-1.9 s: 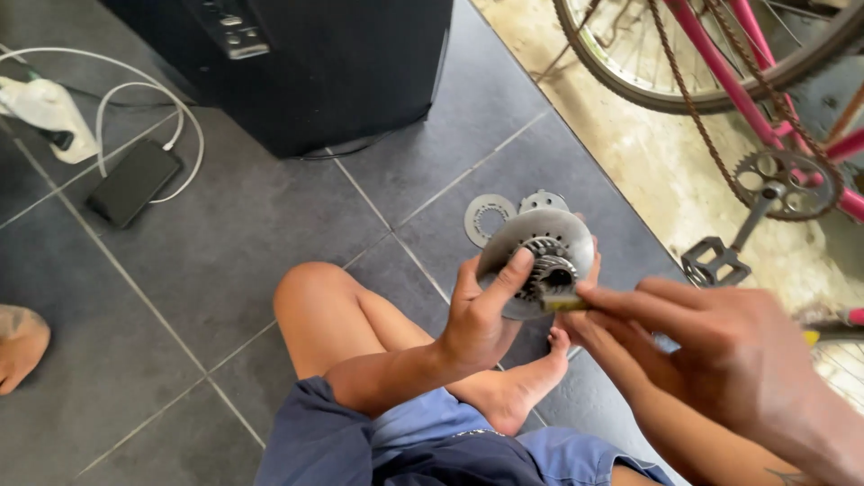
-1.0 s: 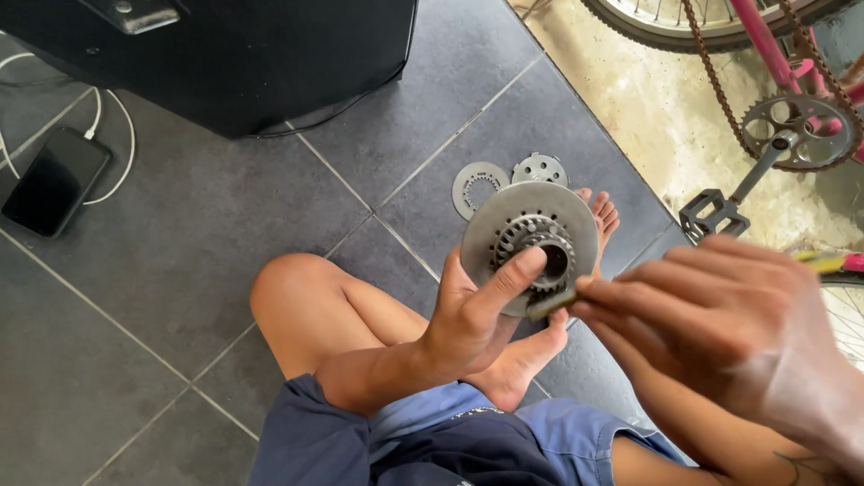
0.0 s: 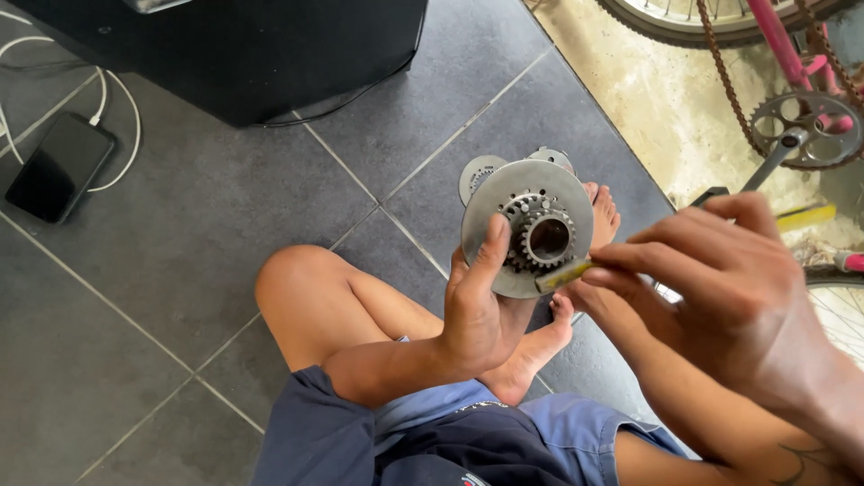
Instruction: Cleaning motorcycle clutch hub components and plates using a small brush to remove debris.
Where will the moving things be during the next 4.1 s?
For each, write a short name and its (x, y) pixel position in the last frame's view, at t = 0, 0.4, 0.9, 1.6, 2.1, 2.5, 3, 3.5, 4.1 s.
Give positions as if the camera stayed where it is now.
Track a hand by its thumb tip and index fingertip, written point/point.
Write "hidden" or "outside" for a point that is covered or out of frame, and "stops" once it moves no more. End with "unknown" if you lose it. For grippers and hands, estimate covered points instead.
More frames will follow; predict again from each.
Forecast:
metal clutch hub with gear: (529, 229) (520, 225) (535, 232) (551, 266) (548, 255) (547, 252) (536, 244) (538, 251) (527, 228)
small yellow-handled brush: (682, 248) (668, 252) (709, 221) (733, 204) (679, 239) (667, 237) (674, 263) (668, 256) (700, 241)
left hand: (498, 229)/(533, 204) (476, 233)/(514, 204) (502, 229)/(538, 218) (572, 313)/(578, 266) (584, 308)/(586, 212) (580, 302)/(584, 238) (571, 285)/(561, 223) (573, 296)/(570, 213) (566, 267)/(543, 179)
right hand: (588, 283)/(603, 272) (571, 277)/(597, 273) (636, 250)/(652, 243) (716, 228)/(761, 195) (615, 258)/(630, 260) (602, 262)/(619, 262) (613, 259)/(631, 270) (600, 273)/(636, 292) (645, 241)/(657, 237)

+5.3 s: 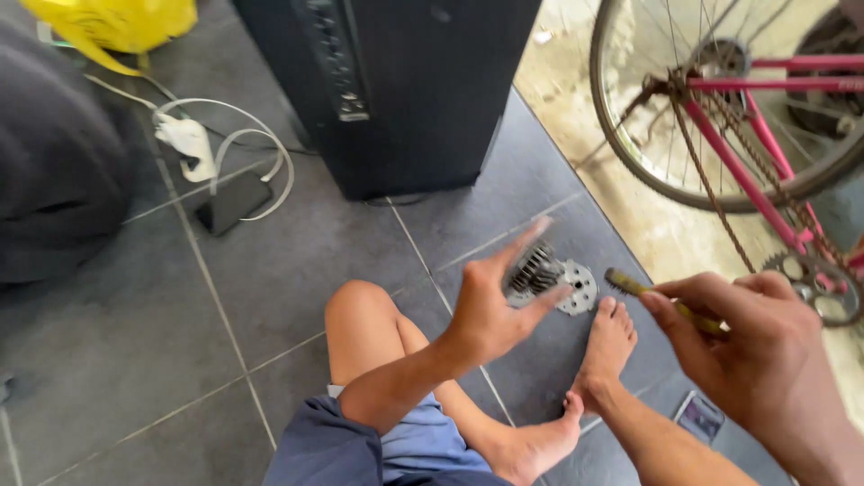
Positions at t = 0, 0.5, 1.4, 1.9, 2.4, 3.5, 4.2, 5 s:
metal clutch hub with gear: (532, 265) (597, 343) (558, 273) (527, 277) (523, 285) (522, 279) (519, 270) (510, 275)
small yellow-handled brush: (691, 313) (733, 361) (692, 333) (602, 309) (618, 316) (582, 297) (577, 295) (596, 318)
left hand: (566, 299)/(548, 228) (624, 381)/(622, 292) (574, 308)/(581, 253) (535, 300)/(543, 249) (534, 306)/(535, 259) (544, 295)/(529, 277) (525, 299)/(529, 250) (524, 297)/(520, 257)
right hand: (651, 310)/(661, 313) (699, 353)/(710, 355) (617, 307)/(645, 321) (559, 292)/(576, 301) (570, 298)/(588, 312) (565, 287)/(554, 286) (560, 294)/(551, 279) (569, 304)/(562, 303)

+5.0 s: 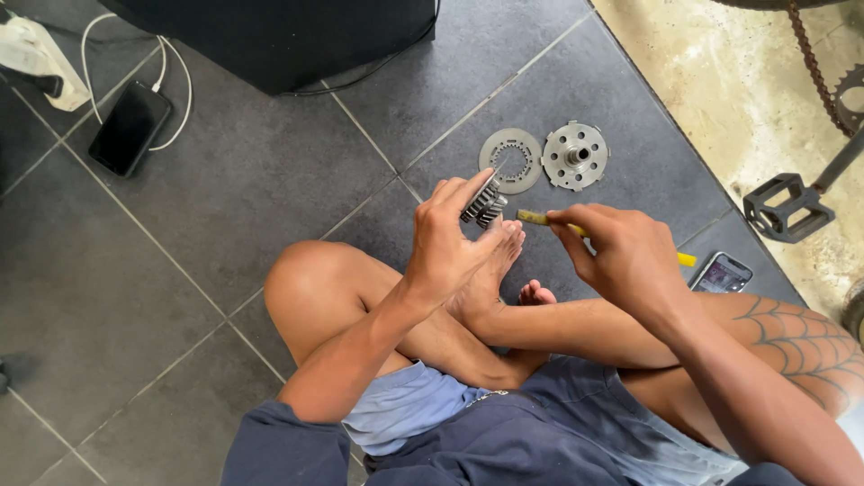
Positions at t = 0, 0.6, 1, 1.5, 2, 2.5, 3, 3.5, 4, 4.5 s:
metal clutch hub with gear: (483, 198) (496, 206) (494, 212) (486, 209) (497, 194) (518, 205) (499, 228) (486, 232) (481, 224) (472, 219)
small yellow-handled brush: (603, 238) (585, 238) (585, 243) (611, 238) (569, 212) (579, 207) (574, 211) (608, 213) (566, 253) (556, 248)
left hand: (506, 224)/(494, 172) (514, 233)/(500, 177) (511, 245)/(505, 186) (508, 235)/(495, 178) (516, 218)/(512, 190) (507, 201)/(518, 192) (466, 174)/(496, 164) (450, 191)/(476, 193) (441, 192)/(462, 191) (436, 183)/(456, 191)
right hand: (566, 223)/(556, 224) (550, 226)/(534, 232) (548, 231)/(536, 237) (567, 225)/(555, 229) (521, 240)/(545, 173) (518, 219)/(542, 175) (527, 234)/(550, 176) (549, 204)/(555, 202) (523, 245)/(535, 243) (513, 235)/(524, 236)

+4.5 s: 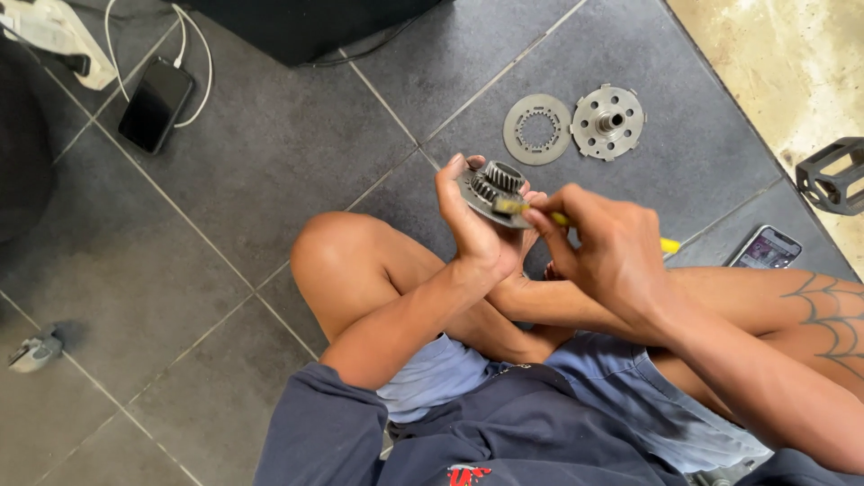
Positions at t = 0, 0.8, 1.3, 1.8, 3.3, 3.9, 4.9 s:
metal clutch hub with gear: (495, 193) (507, 198) (510, 196) (507, 194) (516, 196) stops
small yellow-handled brush: (585, 225) (597, 208) (612, 206) (611, 199) (619, 211) (618, 209) (611, 201)
left hand: (458, 155)/(479, 162) (466, 154)/(488, 161) (477, 149)/(501, 163) (472, 146)/(499, 158) (481, 153)/(516, 163) stops
right hand: (538, 210)/(550, 212) (551, 189)/(555, 192) (559, 198)/(562, 192) (560, 188)/(562, 187) (567, 207)/(574, 202) (561, 204)/(570, 200) (560, 192)/(572, 187)

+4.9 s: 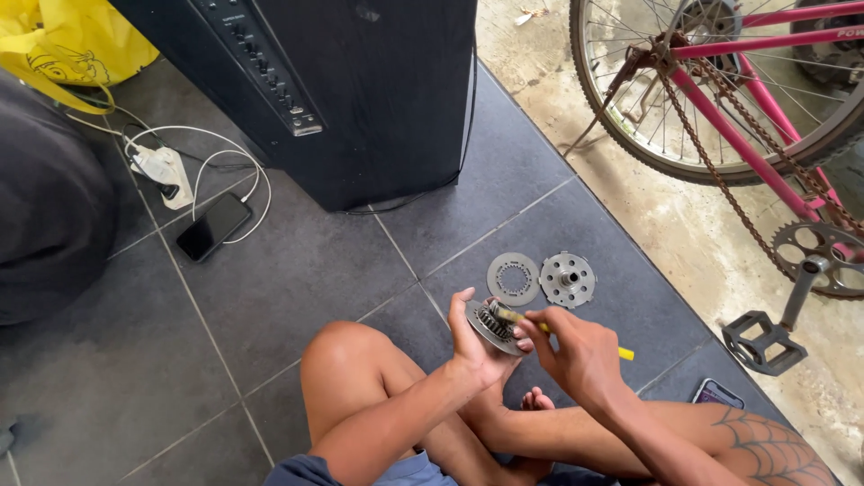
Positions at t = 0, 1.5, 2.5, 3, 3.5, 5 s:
small yellow-handled brush: (563, 332) (570, 326) (568, 335) (568, 347) (567, 352) (556, 371)
left hand: (468, 289)/(494, 300) (471, 291)/(494, 298) (474, 290)/(496, 298) (476, 287)/(496, 295) (475, 287)/(496, 289) (472, 298)/(512, 273)
right hand: (527, 323)/(534, 320) (531, 320)/(540, 317) (532, 326)/(537, 322) (533, 337)/(534, 332) (530, 339)/(533, 334) (537, 378)/(518, 358)

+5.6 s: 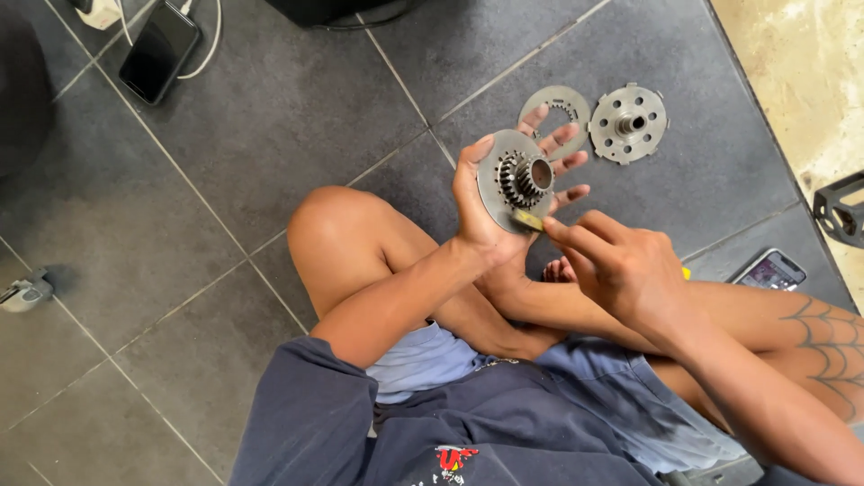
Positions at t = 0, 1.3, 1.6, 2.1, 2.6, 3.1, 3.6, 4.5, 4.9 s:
metal clutch hub with gear: (516, 181) (558, 206) (557, 199) (568, 193) (626, 200) (595, 144) (569, 134) (560, 122) (547, 106)
small yellow-handled brush: (601, 244) (655, 192) (683, 168) (684, 156) (825, 130) (726, 97) (697, 75) (706, 83) (668, 121)
left hand: (490, 137)/(550, 108) (538, 155)/(555, 193) (538, 156)/(562, 185) (547, 147)/(575, 156) (601, 150)/(648, 120) (576, 92)/(601, 130) (540, 83)/(575, 93) (532, 92)/(575, 79) (507, 77)/(552, 57)
right hand: (569, 243)/(549, 217) (622, 180)/(625, 179) (614, 158)/(622, 164) (620, 147)/(625, 155) (701, 121)/(713, 122) (646, 100)/(652, 101) (614, 92)/(621, 93) (624, 96)/(629, 95) (619, 97)/(610, 110)

